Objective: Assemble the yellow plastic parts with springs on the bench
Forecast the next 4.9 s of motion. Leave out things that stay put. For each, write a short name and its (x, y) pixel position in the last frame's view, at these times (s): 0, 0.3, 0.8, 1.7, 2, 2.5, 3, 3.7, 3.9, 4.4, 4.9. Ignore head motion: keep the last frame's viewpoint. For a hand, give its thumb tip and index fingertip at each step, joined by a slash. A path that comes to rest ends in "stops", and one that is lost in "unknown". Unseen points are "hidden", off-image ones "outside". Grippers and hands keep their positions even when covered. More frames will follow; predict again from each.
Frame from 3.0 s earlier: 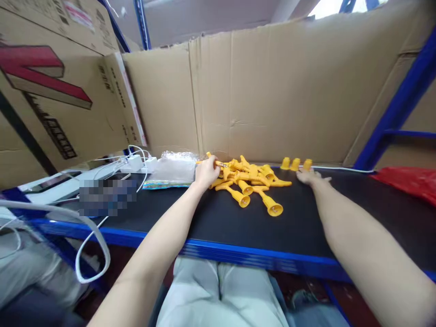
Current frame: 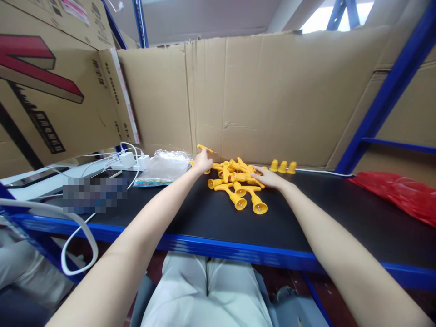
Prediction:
yellow plastic handle with spring: (204, 149) (199, 154) (196, 162) hidden hidden hidden hidden hidden hidden hidden hidden
yellow plastic handle with spring: hidden (213, 166) (213, 166) (206, 161) (204, 160) (221, 147) (225, 151) (217, 166) stops
left hand: (209, 161)/(210, 153) (203, 167)/(204, 159) (199, 172)/(203, 167) (205, 163)/(207, 158) (206, 156)/(206, 152) (223, 147)/(224, 142) (230, 161)/(232, 156) (212, 169)/(217, 162) (211, 169)/(216, 162) (211, 166)/(216, 149) (213, 167)/(214, 150)
right hand: (251, 174)/(251, 166) (250, 174)/(250, 166) (250, 174)/(251, 166) (250, 174)/(250, 166) (251, 172)/(252, 166) (246, 152)/(241, 159) (240, 153)/(239, 158) (226, 172)/(230, 178) (227, 171)/(226, 173) (228, 170)/(226, 168) (230, 170)/(230, 167)

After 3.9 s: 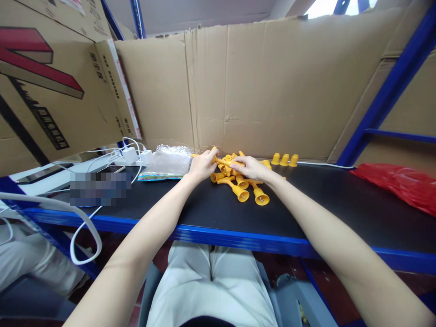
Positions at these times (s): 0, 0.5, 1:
left hand: (214, 162)/(218, 156) (214, 160)/(218, 143) (215, 161)/(216, 144)

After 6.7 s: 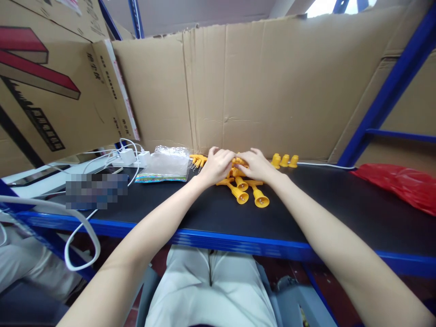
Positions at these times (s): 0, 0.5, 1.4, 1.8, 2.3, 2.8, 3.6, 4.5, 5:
yellow plastic handle with spring: (233, 161) (228, 164) (224, 163) (223, 162) (223, 163) (223, 163) (213, 161) (208, 157) (203, 155)
yellow bell-shaped cap: (240, 162) hidden hidden hidden hidden hidden (266, 147) (295, 166) (293, 161)
left hand: (229, 161)/(235, 161) (233, 166)/(227, 164) (222, 168)/(221, 162) (221, 166)/(220, 157) (220, 166)/(220, 157) (220, 166)/(219, 157) (214, 165)/(212, 159) (208, 161)/(211, 158) (206, 158)/(209, 157)
right hand: (238, 163)/(235, 159) (241, 161)/(239, 162) (238, 162)/(234, 161) (237, 164)/(234, 162) (237, 165)/(234, 162) (235, 167)/(234, 162) (263, 149)/(265, 145) (296, 172)/(296, 172) (286, 172)/(285, 171)

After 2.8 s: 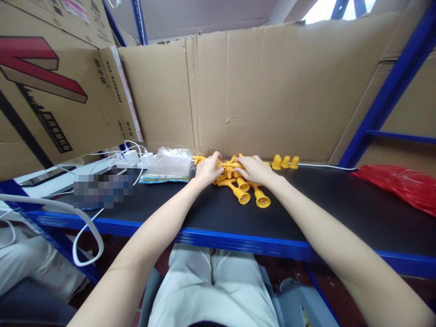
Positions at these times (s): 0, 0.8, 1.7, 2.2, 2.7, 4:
yellow plastic handle with spring: (224, 164) (215, 162) (210, 159) (205, 156) (206, 148) hidden
yellow bell-shaped cap: hidden (267, 149) (296, 167) (294, 162) stops
left hand: (221, 167)/(221, 159) (216, 167)/(213, 160) (210, 163)/(212, 159) (208, 159)/(211, 158) (208, 162)/(209, 152) (216, 169)/(220, 166)
right hand: (237, 168)/(236, 163) (264, 151)/(266, 147) (297, 174)/(297, 174) (287, 173)/(286, 172) stops

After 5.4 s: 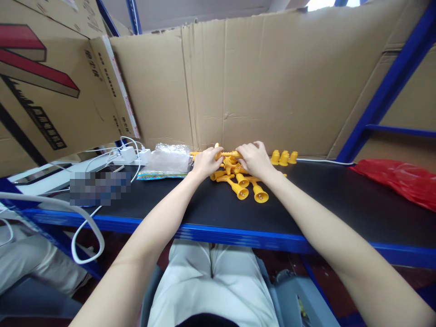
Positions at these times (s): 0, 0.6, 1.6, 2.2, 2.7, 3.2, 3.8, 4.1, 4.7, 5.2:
yellow plastic handle with spring: (223, 154) (222, 157) (223, 158) (212, 153) (204, 153) (203, 148) (205, 148) (206, 156) (211, 160) (216, 149)
yellow bell-shaped cap: (239, 154) (237, 156) (238, 159) (240, 154) (298, 149) (295, 161) stops
left hand: (222, 157)/(223, 150) (222, 159)/(222, 155) (220, 159)/(222, 156) (210, 157)/(213, 154) (206, 152)/(208, 150) (206, 158)/(209, 149) (206, 159)/(210, 152) (206, 165)/(213, 160) (218, 169)/(214, 168) (217, 153)/(214, 158)
right hand: (238, 157)/(236, 155) (237, 160)/(234, 156) (237, 162)/(233, 158) (244, 156)/(240, 151) (294, 151)/(298, 148) (293, 168)/(298, 164) (288, 170)/(290, 166) (288, 170)/(289, 166) (287, 172)/(288, 170) (274, 152)/(275, 153)

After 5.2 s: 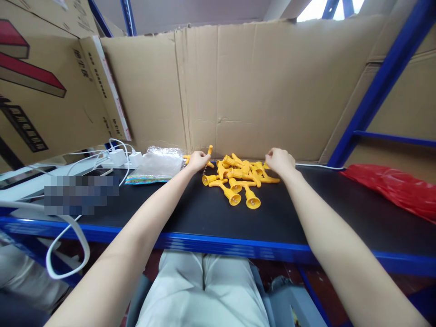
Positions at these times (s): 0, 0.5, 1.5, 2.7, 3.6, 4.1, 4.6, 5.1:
yellow plastic handle with spring: (209, 153) (214, 150) (207, 163) hidden hidden hidden hidden hidden
yellow plastic handle with spring: hidden hidden hidden (231, 160) (217, 167) (217, 165) (214, 164) (202, 154)
yellow bell-shaped cap: hidden hidden (231, 173) (240, 152) (231, 166) (229, 162) (228, 160) (289, 144)
left hand: (210, 156)/(207, 162) (214, 148)/(214, 154) (207, 166)/(203, 161) unknown
right hand: (267, 157)/(268, 157) (222, 166)/(218, 164) (227, 175)/(227, 171) (232, 153)/(234, 145) (230, 169)/(228, 167) (231, 165)/(227, 164) (235, 164)/(229, 163) (282, 144)/(288, 143)

